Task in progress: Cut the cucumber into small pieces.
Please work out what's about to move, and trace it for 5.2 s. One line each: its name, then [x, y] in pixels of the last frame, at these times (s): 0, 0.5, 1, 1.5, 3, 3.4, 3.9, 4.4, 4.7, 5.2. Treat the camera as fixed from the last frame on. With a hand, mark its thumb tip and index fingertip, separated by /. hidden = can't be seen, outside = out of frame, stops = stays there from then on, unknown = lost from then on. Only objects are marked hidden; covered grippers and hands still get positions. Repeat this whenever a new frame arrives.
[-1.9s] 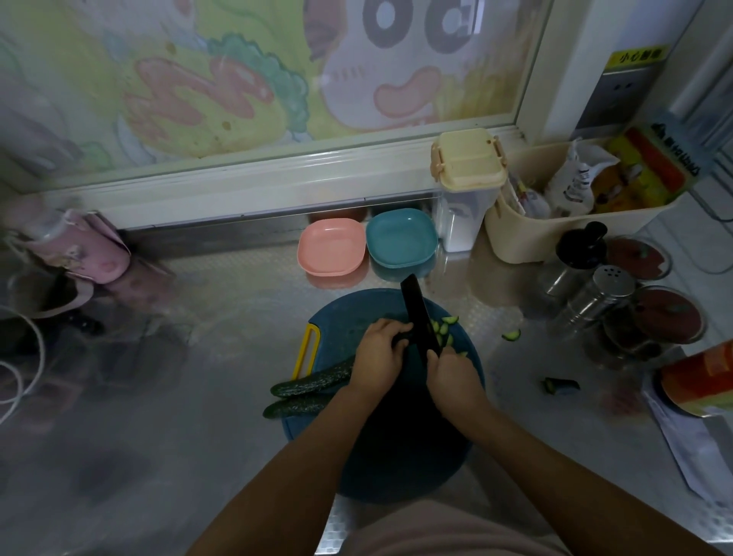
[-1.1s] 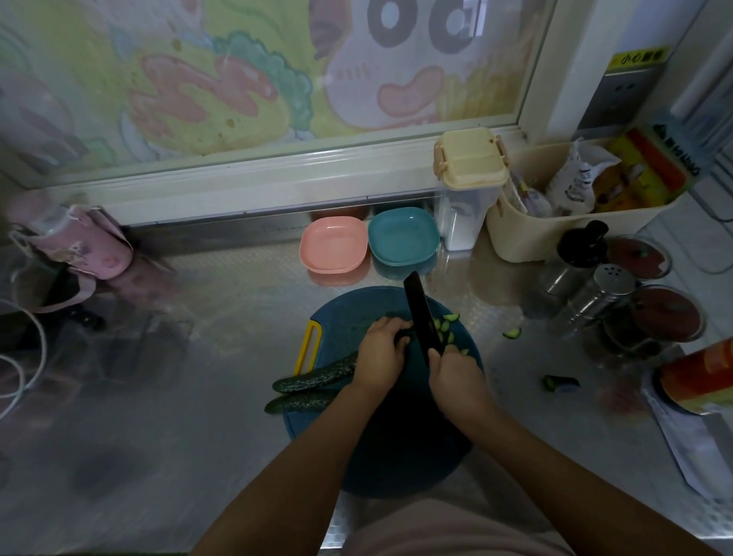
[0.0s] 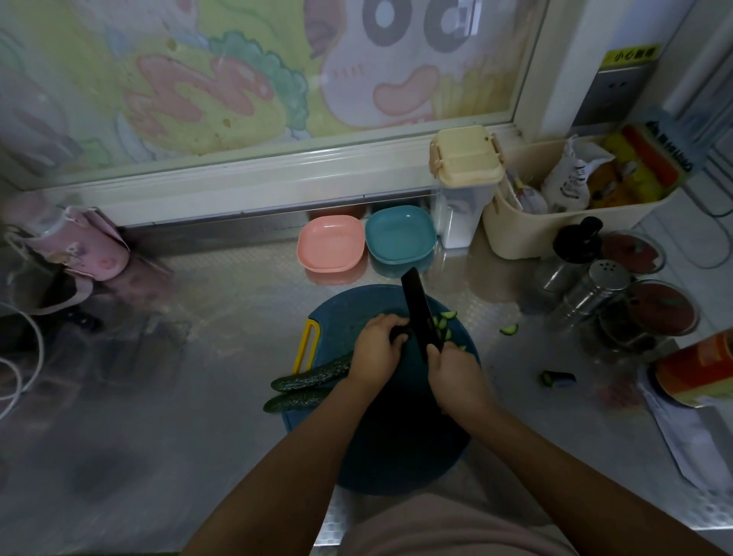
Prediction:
right hand: [434, 337]/[439, 353] [430, 339]/[435, 353] [433, 345]/[439, 360] [433, 344]/[438, 362] [428, 345]/[429, 364] stops

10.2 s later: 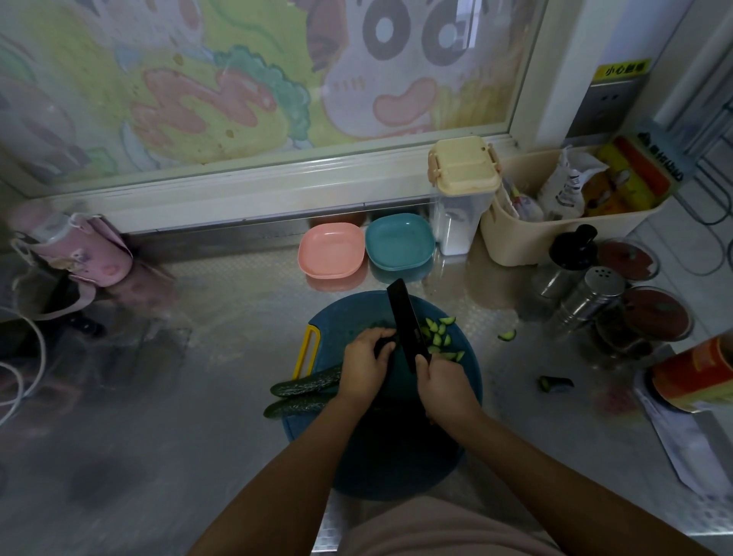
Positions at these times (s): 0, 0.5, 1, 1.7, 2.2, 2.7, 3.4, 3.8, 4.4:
black kitchen knife: [409, 330] [408, 332] [402, 330] [408, 328] [405, 333] [397, 328] [402, 334] [401, 333] [394, 327]
right hand: [419, 352]/[421, 373] [418, 353]/[420, 373] [411, 352]/[415, 373] [419, 349]/[421, 368] [417, 353]/[420, 370] [407, 351]/[413, 366] [414, 354]/[416, 372] [412, 353]/[417, 368] [405, 347]/[412, 361]

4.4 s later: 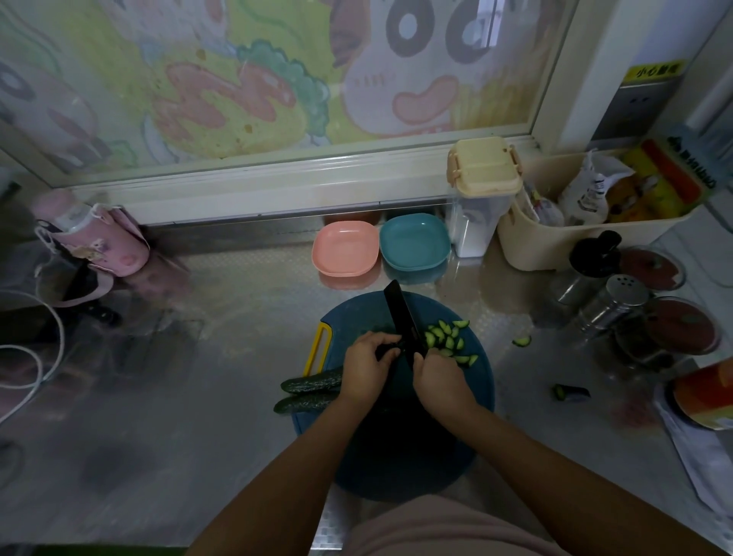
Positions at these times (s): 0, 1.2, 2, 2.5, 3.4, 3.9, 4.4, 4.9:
black kitchen knife: [407, 328] [428, 342] [440, 334] [485, 286] [471, 293] [470, 298] stops
shorter dark green cucumber: [338, 377] [362, 373] stops
pile of small cucumber pieces: [449, 342] [449, 342] [449, 342] [449, 342] [395, 331] [396, 332] [400, 328] [380, 323]
left hand: [395, 350]/[399, 335] [437, 380]/[446, 314] [407, 353]/[395, 302] [424, 335]/[424, 323] [401, 321]/[410, 320] [428, 369]/[430, 333] [428, 358]/[434, 343] [409, 338]/[406, 332]
right hand: [418, 349]/[423, 363] [461, 340]/[456, 326] [486, 327]/[481, 323] [503, 314]/[529, 336] [490, 320]/[513, 342] [489, 325]/[513, 350] stops

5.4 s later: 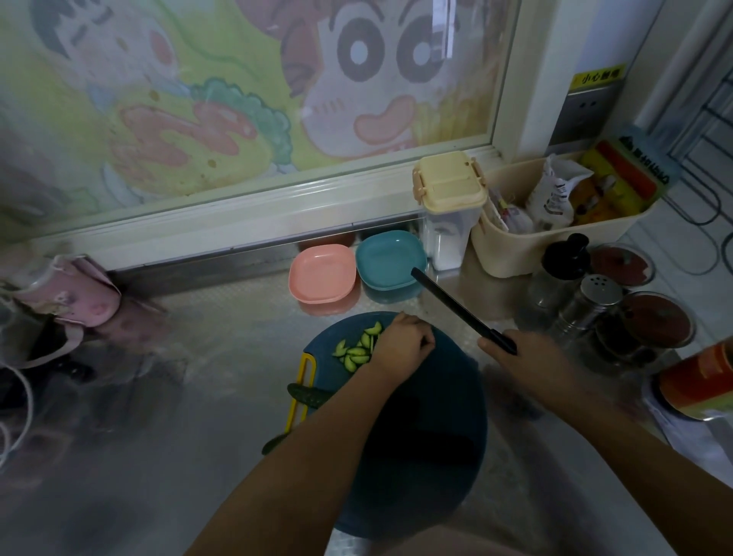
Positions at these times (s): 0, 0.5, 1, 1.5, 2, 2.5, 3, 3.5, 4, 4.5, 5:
black kitchen knife: [460, 310] [451, 325] [443, 349] [434, 344] [429, 345] [434, 346] [435, 344] [426, 342] [433, 342] [432, 348] [421, 340]
shorter dark green cucumber: [349, 404] [349, 404] [355, 402] [371, 401] stops
left hand: [427, 345]/[428, 345] [382, 365]/[380, 355] [394, 408]/[397, 387] [418, 384]/[425, 352] [414, 382]/[422, 350] [411, 383]/[421, 350] [410, 385]/[420, 353] stops
right hand: [482, 339]/[500, 361] [471, 353]/[495, 378] [464, 375]/[484, 401] [455, 370]/[467, 393] [445, 369]/[459, 396] [457, 361]/[468, 400] [458, 360]/[468, 401] [447, 366]/[455, 386] [457, 359]/[465, 399] [455, 362]/[466, 401] [446, 359]/[448, 381]

